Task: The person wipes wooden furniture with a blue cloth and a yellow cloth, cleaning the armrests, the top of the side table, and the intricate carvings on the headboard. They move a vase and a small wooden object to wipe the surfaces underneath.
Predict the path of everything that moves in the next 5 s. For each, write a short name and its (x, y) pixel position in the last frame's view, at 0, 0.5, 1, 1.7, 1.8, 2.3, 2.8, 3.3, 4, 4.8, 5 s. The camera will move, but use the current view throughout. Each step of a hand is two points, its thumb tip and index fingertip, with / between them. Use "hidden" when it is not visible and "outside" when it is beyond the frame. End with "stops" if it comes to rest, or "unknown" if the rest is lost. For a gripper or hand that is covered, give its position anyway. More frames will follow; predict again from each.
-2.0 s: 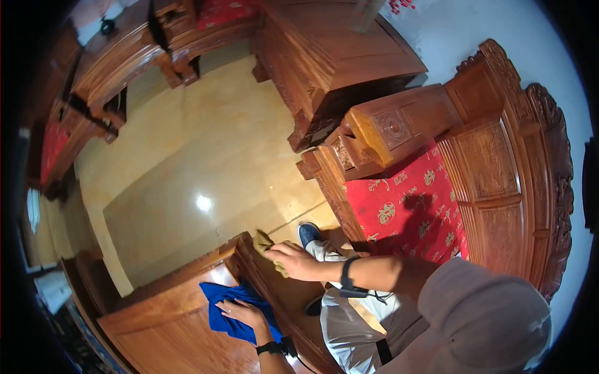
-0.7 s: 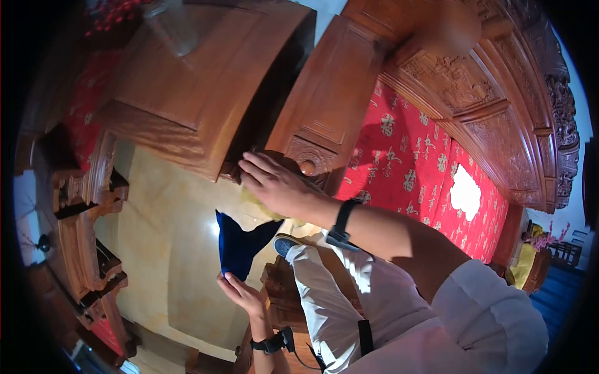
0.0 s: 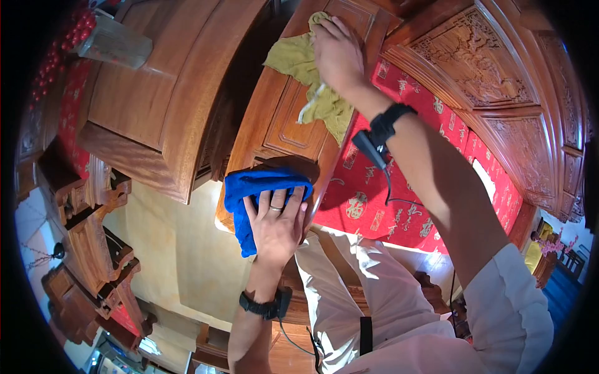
blue cloth: (259, 198) (236, 168) (236, 171) (239, 171) (238, 172) (238, 169) (224, 181) (220, 195) (259, 232) (280, 190) (272, 188)
yellow cloth: (312, 77) (305, 88) (326, 40) (307, 63) (334, 65) (349, 48) (322, 59) (324, 64) (331, 72) (332, 74) (344, 37)
left hand: (299, 206)/(294, 191) (259, 172)/(253, 151) (255, 175)/(250, 157) (254, 175)/(250, 153) (252, 177)/(246, 155) (252, 173)/(246, 154) (248, 171)/(237, 151) (251, 186)/(238, 166) (271, 209)/(248, 207) (285, 174)/(262, 166) (268, 170)/(236, 172)
right hand: (316, 44)/(308, 25) (294, 80)/(280, 59) (313, 5)/outside (306, 66)/(290, 42) (336, 68)/(322, 41) (348, 42)/(346, 23) (317, 55)/(307, 35) (322, 53)/(307, 36) (332, 64)/(308, 58) (336, 65)/(316, 58) (340, 32)/(328, 16)

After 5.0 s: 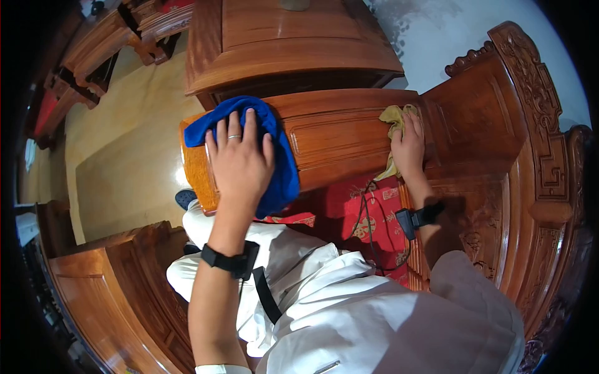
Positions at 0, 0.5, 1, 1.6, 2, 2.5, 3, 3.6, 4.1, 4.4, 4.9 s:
blue cloth: (249, 150) (240, 150) (211, 176) (212, 173) (212, 177) (215, 161) (216, 162) (216, 170) stops
yellow cloth: (397, 135) (380, 135) (379, 135) (356, 132) (276, 148) (267, 168) (268, 169) (264, 167) (249, 165) (265, 166) (244, 164)
left hand: (264, 135)/(248, 110) (239, 126)/(223, 105) (228, 196)/(212, 168) (231, 193)/(223, 163) (228, 200)/(221, 169) (221, 152)/(212, 127) (213, 158)/(198, 132) (199, 163)/(185, 135) (203, 160)/(186, 136) (199, 163)/(185, 137) (198, 165)/(188, 136)
right hand: (398, 129)/(402, 113) (378, 123)/(384, 105) (378, 124)/(383, 105) (356, 119)/(350, 96) (274, 134)/(258, 119) (270, 198)/(263, 162) (261, 210)/(264, 161) (262, 201)/(257, 157) (232, 184)/(220, 156) (274, 188)/(262, 155) (246, 189)/(232, 154)

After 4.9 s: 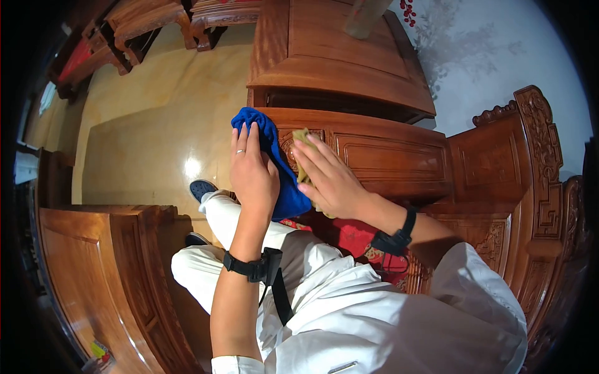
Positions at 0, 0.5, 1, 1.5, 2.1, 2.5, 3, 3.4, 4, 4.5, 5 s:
blue cloth: (273, 164) (271, 168) (276, 158) (300, 145) (298, 150) (297, 149) (297, 149) (296, 150) (297, 151) (300, 152) (295, 164)
yellow cloth: (305, 164) (304, 187) (400, 173) (350, 183) (390, 160) (353, 163) (430, 157) (352, 150) (432, 163) (365, 184) (406, 179)
left hand: (256, 154)/(254, 124) (252, 153)/(239, 123) (278, 152)/(266, 120) (334, 165)/(336, 134) (318, 158)/(312, 129) (321, 159)/(312, 130) (322, 161)/(311, 131) (322, 161)/(311, 131) (321, 160)/(311, 131) (315, 166)/(310, 133) (315, 188)/(315, 164)
right hand: (301, 187)/(296, 152) (273, 155)/(261, 137) (417, 150)/(413, 135) (346, 140)/(335, 116) (390, 140)/(397, 125) (357, 155)/(349, 127) (437, 148)/(441, 136) (354, 136)/(348, 113) (435, 150)/(439, 136) (372, 181)/(361, 155) (408, 170)/(416, 159)

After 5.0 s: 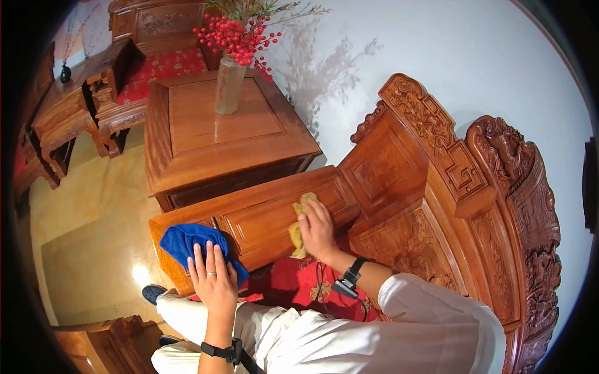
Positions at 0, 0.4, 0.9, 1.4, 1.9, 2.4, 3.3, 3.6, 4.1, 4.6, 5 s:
blue cloth: (200, 252) (208, 262) (189, 272) (224, 252) (212, 256) (199, 261) (180, 247) (178, 239) (188, 248) stops
yellow cloth: (303, 224) (246, 247) (308, 223) (279, 244) (325, 227) (261, 255) (234, 246) (229, 240) (233, 209) (300, 185) (218, 213)
left hand: (224, 265)/(215, 247) (231, 287)/(231, 268) (208, 291)/(203, 272) (243, 274)/(243, 250) (231, 281)/(231, 258) (230, 281)/(206, 257) (211, 260)/(183, 240) (205, 250)/(179, 229) (193, 235)/(171, 220) stops
right hand: (300, 217)/(305, 203) (246, 254)/(243, 234) (310, 222)/(307, 208) (290, 263)/(275, 234) (331, 233)/(321, 207) (265, 257)/(251, 227) (241, 251)/(225, 221) (236, 246)/(220, 217) (240, 206)/(230, 187) (305, 182)/(304, 171) (216, 215)/(211, 197)

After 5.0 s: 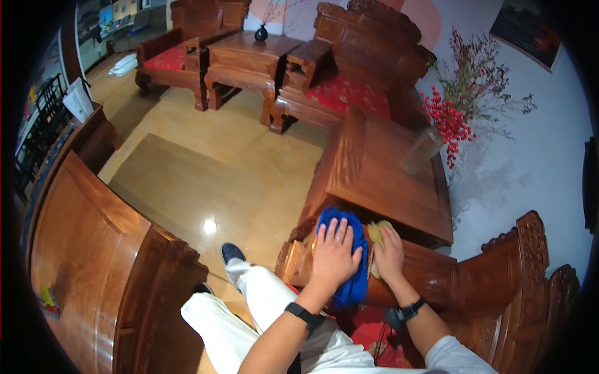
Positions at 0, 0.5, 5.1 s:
blue cloth: (343, 252) hidden (327, 257)
yellow cloth: (378, 243) (420, 268) hidden
right hand: (377, 244)/(381, 228) (425, 269)/(429, 251) unknown

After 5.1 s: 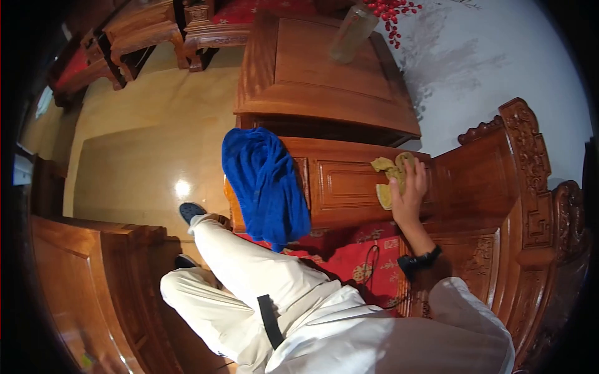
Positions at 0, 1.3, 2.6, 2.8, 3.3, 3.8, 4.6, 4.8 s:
yellow cloth: hidden (402, 183) (387, 180) (368, 171) (388, 175) (419, 173) (414, 165) (367, 173)

